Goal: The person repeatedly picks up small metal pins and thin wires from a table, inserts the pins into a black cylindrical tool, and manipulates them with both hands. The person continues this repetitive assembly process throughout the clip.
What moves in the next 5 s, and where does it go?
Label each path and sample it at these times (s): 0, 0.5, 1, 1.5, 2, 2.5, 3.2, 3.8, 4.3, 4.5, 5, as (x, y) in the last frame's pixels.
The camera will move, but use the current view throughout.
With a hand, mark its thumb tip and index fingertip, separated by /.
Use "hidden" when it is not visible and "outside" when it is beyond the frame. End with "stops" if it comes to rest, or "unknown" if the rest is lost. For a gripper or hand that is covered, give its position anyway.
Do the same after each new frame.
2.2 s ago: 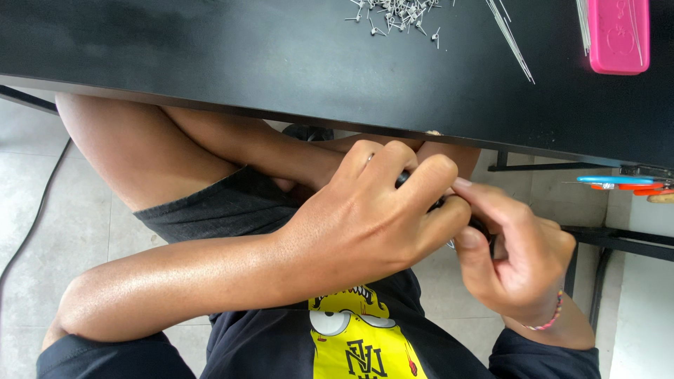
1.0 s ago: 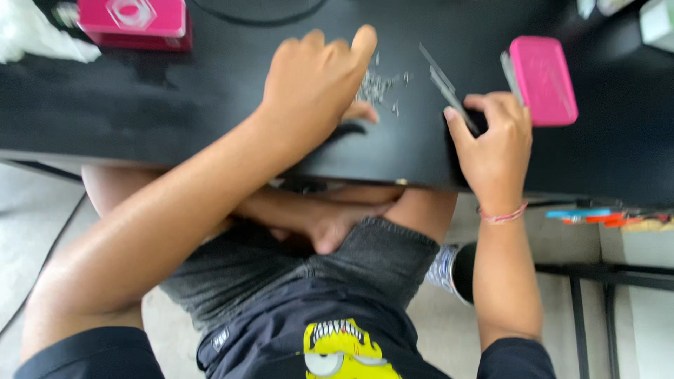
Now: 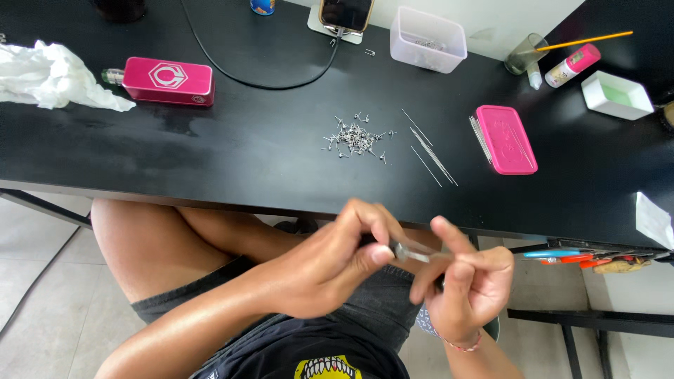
black coiling tool with metal rod: (392, 249) (400, 291) (393, 282) (398, 259) (395, 262) (391, 264) (379, 253) (376, 255) (383, 258) (380, 257) (372, 254)
black cylindrical winding cap: hidden (442, 319) (448, 291) (452, 266) (440, 273) (420, 277) (419, 277) (418, 278) (417, 279) (416, 275) (423, 284)
thin metal wire: (430, 251) (429, 309) (421, 300) (420, 230) (414, 231) (416, 241) (419, 254) hidden hidden hidden hidden
left hand: (380, 248)/(379, 243) (388, 272)/(388, 269) (395, 290)/(423, 292) (403, 270)/(418, 251) (402, 272)/(411, 255) (395, 262)/(401, 251) (381, 250)/(384, 259) (388, 251)/(389, 270) (382, 249)/(386, 259) (379, 245)/(394, 245) (377, 248)/(381, 266)
right hand: (461, 266)/(460, 265) (447, 318)/(449, 317) (450, 314)/(449, 310) (466, 270)/(462, 254) (436, 284)/(449, 268) (419, 243)/(423, 292) (417, 283)/(427, 271) (431, 274)/(416, 250) (405, 287)/(417, 254) (408, 287)/(421, 269) (404, 282)/(407, 252)

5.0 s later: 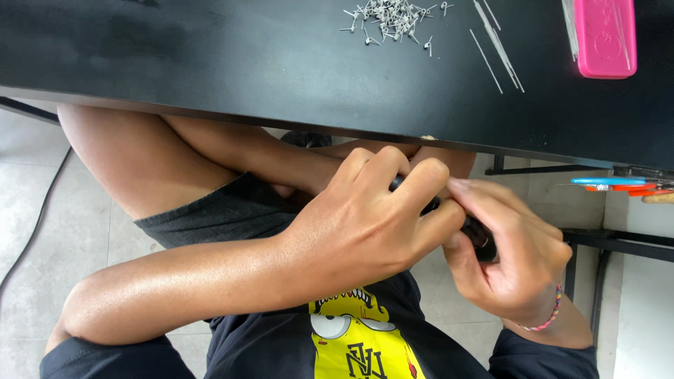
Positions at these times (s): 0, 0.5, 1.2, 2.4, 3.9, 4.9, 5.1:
black coiling tool with metal rod: (411, 193) (414, 196) (410, 194) (432, 209) (402, 185) (433, 84) (440, 61)
black cylindrical winding cap: (476, 232) (451, 220) hidden hidden hidden hidden (546, 176)
thin metal wire: hidden hidden hidden hidden hidden (463, 64) (478, 128)
left hand: (420, 185)/(422, 209) (410, 180)/(414, 199) (436, 187)/(460, 187) (441, 187)/(477, 187) (423, 195)/(419, 192) (452, 68)/(462, 5) (453, 93)/(442, 111)
right hand: (449, 228)/(457, 187) (444, 228)/(465, 225) (486, 211)/(463, 158) (489, 192)/(435, 158) (456, 215)/(436, 199) (486, 90)/(485, 112) (514, 139)/(508, 156)

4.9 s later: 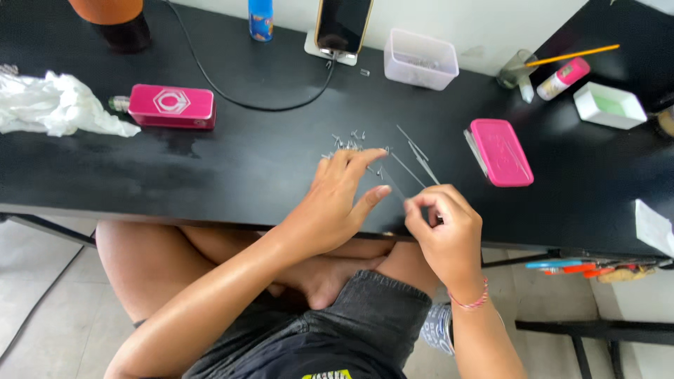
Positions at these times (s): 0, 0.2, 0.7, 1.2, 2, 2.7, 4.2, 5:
black coiling tool with metal rod: (373, 199) (375, 186) (385, 264) (392, 297) (388, 261) (387, 272) hidden (372, 270)
black cylindrical winding cap: hidden (453, 252) hidden hidden (433, 254) (425, 279) (413, 291) (403, 293)
thin metal wire: (394, 185) (405, 224) (435, 260) (423, 309) (414, 233) (406, 241) hidden (405, 279)
left hand: (384, 189)/(385, 155) (384, 204)/(383, 214) (369, 254)/(374, 256) (382, 278)/(381, 281) (386, 264)/(411, 253) (395, 279)/(404, 265) (377, 259)/(375, 277) (367, 258)/(368, 277)
right hand: (412, 200)/(414, 213) (427, 229)/(429, 240) (461, 278)/(464, 271) (432, 317)/(422, 318) (447, 242)/(439, 238) (421, 289)/(437, 274) (427, 276)/(418, 243) (399, 296)/(407, 291)

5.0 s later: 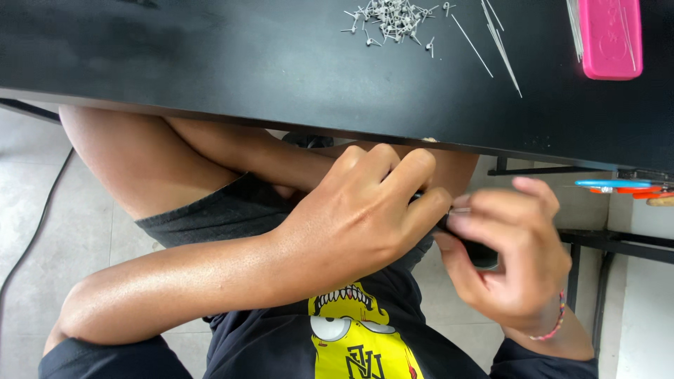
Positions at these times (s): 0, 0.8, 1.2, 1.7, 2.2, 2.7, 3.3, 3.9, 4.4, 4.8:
black coiling tool with metal rod: (417, 197) (411, 204) (407, 199) (402, 192) (402, 192) (403, 192) (405, 197) (407, 201) (420, 173) (432, 145)
black cylindrical winding cap: (449, 224) (463, 240) (460, 223) (470, 231) (456, 219) (474, 234) (460, 230) hidden hidden hidden
thin metal wire: (459, 211) hidden hidden hidden hidden hidden hidden (423, 213) hidden hidden
thin metal wire: (472, 45) (472, 45) (472, 45) (472, 45) (472, 45) (472, 45) (472, 45) (472, 45) (472, 45) (508, 25)
left hand: (410, 180)/(409, 207) (439, 200)/(423, 226) (430, 189)/(426, 200) (423, 186)/(431, 197) (419, 177)/(428, 186) (417, 187)/(418, 216) (460, 238)/(459, 190) (414, 213)/(412, 197) (378, 35)/(422, 23) (396, 50)/(414, 26)
right hand: (441, 226)/(456, 223) (481, 243)/(453, 183) (459, 230)/(507, 180) (461, 231)/(463, 176) (442, 226)/(470, 216) (452, 229)/(460, 191) (480, 223)/(460, 182) (428, 221)/(422, 213) (489, 66)/(529, 40) (523, 41)/(525, 50)

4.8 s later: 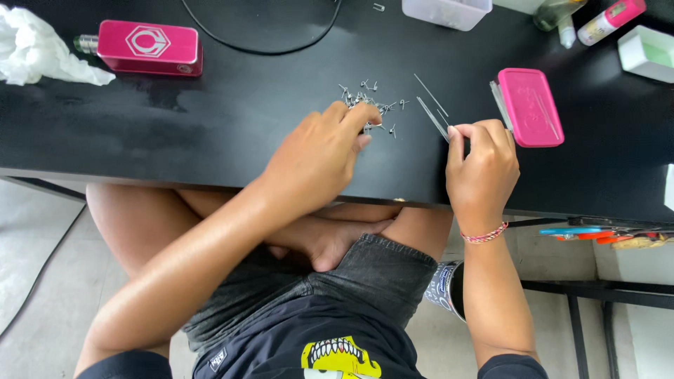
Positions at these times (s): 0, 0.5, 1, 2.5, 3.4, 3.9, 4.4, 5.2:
black coiling tool with metal rod: (388, 207) (395, 178) (413, 277) (398, 248) (376, 236) (385, 238) (381, 242) hidden
black cylindrical winding cap: hidden (468, 258) hidden (445, 256) (427, 265) (427, 262) (434, 278) (426, 262)
thin metal wire: (443, 119) (428, 224) (444, 282) (420, 212) (420, 223) (421, 229) (412, 242) hidden
left hand: (362, 140)/(373, 125) (398, 206)/(404, 204) (400, 260)/(399, 260) (406, 258)/(416, 242) (404, 240)/(402, 239) (383, 231)/(393, 238) (417, 249)/(404, 255) (390, 232)/(394, 242)
right hand: (456, 129)/(459, 135) (447, 241)/(449, 234) (472, 289)/(473, 286) (457, 261)/(451, 255) (425, 236)/(403, 253) (413, 269)/(429, 252) (444, 250)/(420, 234) (434, 266)/(454, 231)

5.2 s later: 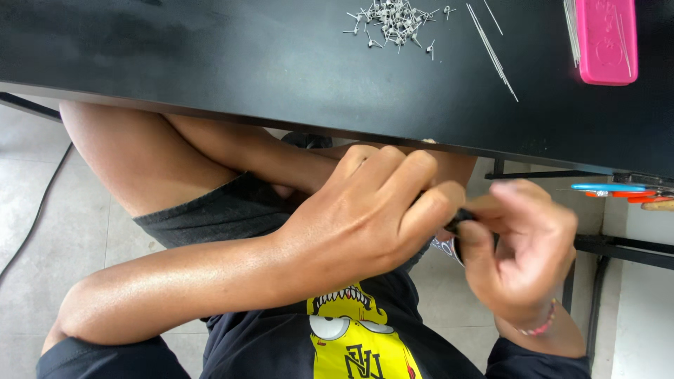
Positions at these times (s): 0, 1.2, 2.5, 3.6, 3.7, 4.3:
black coiling tool with metal rod: hidden (408, 197) (404, 192) (404, 118) (407, 112) (435, 34)
black cylindrical winding cap: (460, 220) (466, 240) (473, 236) hidden hidden (511, 151)
left hand: (429, 185)/(432, 197) (432, 194)/(431, 215) (427, 193)/(421, 217) (410, 135)/(402, 102) (408, 103)/(398, 39) (461, 89)/(452, 91)
right hand: (470, 225)/(504, 186) (488, 214)/(466, 174) (455, 239)/(462, 186) (502, 93)/(505, 77) (497, 79)/(519, 57) (484, 123)/(483, 146)

